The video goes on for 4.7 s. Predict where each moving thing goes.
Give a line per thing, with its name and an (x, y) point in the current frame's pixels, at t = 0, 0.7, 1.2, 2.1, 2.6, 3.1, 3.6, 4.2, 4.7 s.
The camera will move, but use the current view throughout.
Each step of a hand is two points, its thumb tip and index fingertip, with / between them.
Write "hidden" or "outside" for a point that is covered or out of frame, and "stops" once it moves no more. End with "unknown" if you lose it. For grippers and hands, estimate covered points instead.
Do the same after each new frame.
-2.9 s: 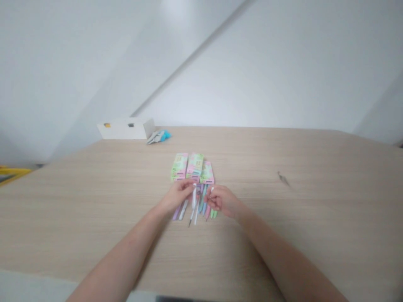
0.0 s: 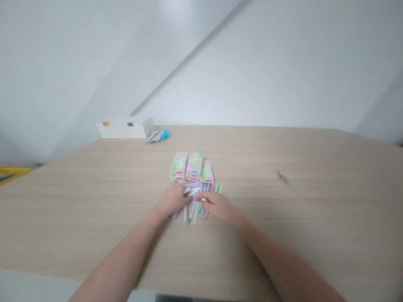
white pen refill: (196, 212) (196, 212) (196, 212) (196, 212) (196, 212) (196, 212) (196, 212) (193, 215) (190, 223)
left hand: (192, 196)/(186, 197) (191, 198)/(184, 199) (190, 198)/(185, 201) (191, 196)/(188, 198) (191, 198)/(189, 198) (195, 195)/(195, 194) stops
right hand: (204, 203)/(196, 202) (205, 200)/(199, 203) (188, 225)/(186, 213) (190, 220)/(183, 216) (189, 219)/(182, 214) (207, 197)/(200, 197) (204, 202)/(197, 202) (198, 214)/(193, 210) (193, 222)/(190, 220)

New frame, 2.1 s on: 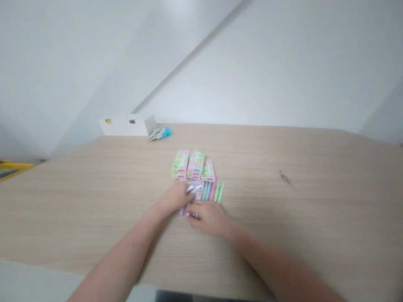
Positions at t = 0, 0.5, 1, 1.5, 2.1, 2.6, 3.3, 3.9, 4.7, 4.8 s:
white pen refill: (197, 211) (197, 211) (197, 211) (197, 211) (195, 213) (192, 221) (184, 227) (208, 182) (204, 188) (204, 189)
left hand: (193, 194)/(189, 196) (193, 196)/(191, 197) (196, 193)/(197, 192) (198, 197)/(195, 196) (196, 196)/(196, 195) (194, 193)/(195, 194) (195, 191)/(195, 193) (199, 188)/(202, 187) (201, 189)/(204, 190) (201, 191)/(204, 191)
right hand: (191, 218)/(185, 214) (191, 217)/(184, 212) (208, 196)/(202, 195) (205, 200)/(199, 201) (199, 212)/(194, 208) (194, 220)/(191, 218) (188, 225)/(187, 223) (213, 184)/(207, 181) (209, 189)/(204, 187) (208, 190)/(204, 187)

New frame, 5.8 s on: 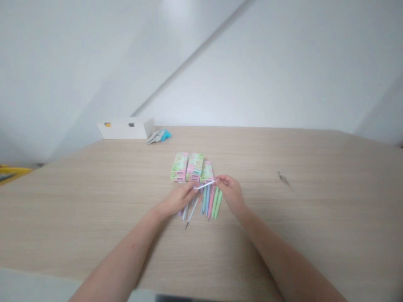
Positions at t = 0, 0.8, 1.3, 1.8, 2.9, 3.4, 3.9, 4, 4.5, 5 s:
white pen refill: (207, 185) (203, 192) (203, 191) (202, 193) (204, 189) (203, 191) (203, 191) (203, 191) (202, 193) (202, 194)
left hand: (197, 190)/(200, 191) (202, 194)/(205, 195) (202, 195)/(206, 192) (202, 197)/(206, 194) (197, 194)/(202, 192) (198, 196)/(204, 193) (200, 196)/(205, 193) (201, 196)/(205, 194) stops
right hand: (215, 180)/(214, 180) (205, 192)/(205, 191) (206, 192)/(206, 191) (206, 193)/(205, 192) (213, 188)/(211, 187) (209, 188)/(209, 189) (207, 189)/(207, 191) (206, 190)/(207, 192) (206, 195)/(204, 193) (204, 195)/(204, 194)

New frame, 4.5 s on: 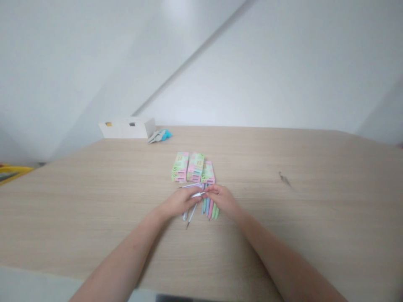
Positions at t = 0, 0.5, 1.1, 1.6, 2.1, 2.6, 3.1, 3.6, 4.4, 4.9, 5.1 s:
white pen barrel: (196, 195) (196, 196) (196, 196) (196, 196) (193, 193) (186, 186) (186, 188) stops
white pen refill: (203, 193) (202, 194) (203, 194) (202, 195) (204, 190) (211, 190) (204, 195) (199, 202) (196, 203) stops
left hand: (202, 198)/(206, 194) (202, 199)/(206, 195) (201, 198)/(206, 196) (202, 199)/(206, 195) (197, 196)/(202, 194) (187, 189)/(191, 184) (189, 190)/(192, 185) (190, 193)/(189, 191) stops
right hand: (206, 195)/(205, 193) (205, 195)/(205, 194) (205, 194)/(205, 194) (205, 196)/(205, 195) (211, 187)/(210, 189) (222, 178)/(217, 186) (215, 184)/(213, 191) (212, 187)/(209, 193) (215, 192)/(209, 185) (212, 193)/(208, 185) (211, 193)/(207, 186)

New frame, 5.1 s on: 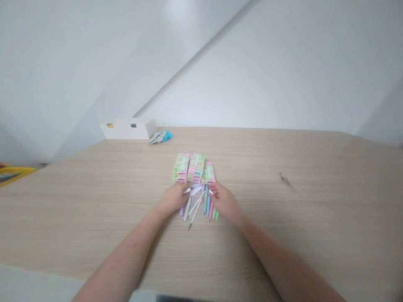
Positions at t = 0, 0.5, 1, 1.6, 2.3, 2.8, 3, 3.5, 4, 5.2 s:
white pen barrel: (187, 191) (188, 191) (188, 192) (186, 189) (185, 189) (186, 188) (188, 187) (197, 194) (198, 196) (200, 192)
green pen: (217, 214) (217, 214) (217, 214) (220, 206) (215, 211) (214, 211) (214, 211) (214, 218) stops
left hand: (190, 192)/(190, 192) (191, 194)/(190, 194) (192, 193)/(190, 194) (187, 191)/(190, 189) (187, 191)/(187, 191) (190, 189)/(189, 186) (191, 188)/(193, 184) (200, 195)/(204, 191) (201, 197)/(199, 195) (196, 189)/(197, 191)
right hand: (212, 194)/(208, 187) (213, 196)/(207, 189) (218, 194)/(210, 187) (223, 194)/(216, 187) (216, 197)/(209, 189) (215, 196)/(209, 190) (215, 196)/(209, 189) (207, 194)/(203, 188) (203, 198)/(200, 194) (206, 196)/(204, 192)

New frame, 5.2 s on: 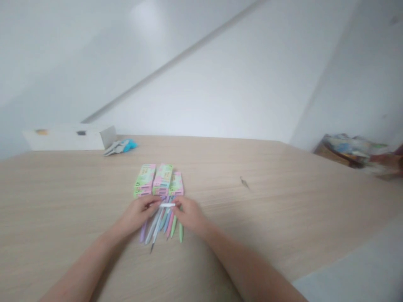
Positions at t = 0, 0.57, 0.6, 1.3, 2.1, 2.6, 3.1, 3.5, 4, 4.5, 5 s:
left hand: (161, 203)/(163, 204) (160, 203)/(163, 203) (160, 204)/(163, 204) (158, 201)/(159, 204) (157, 202)/(159, 201) (156, 202)/(157, 203) (156, 203)/(157, 202) (157, 207)/(158, 206) stops

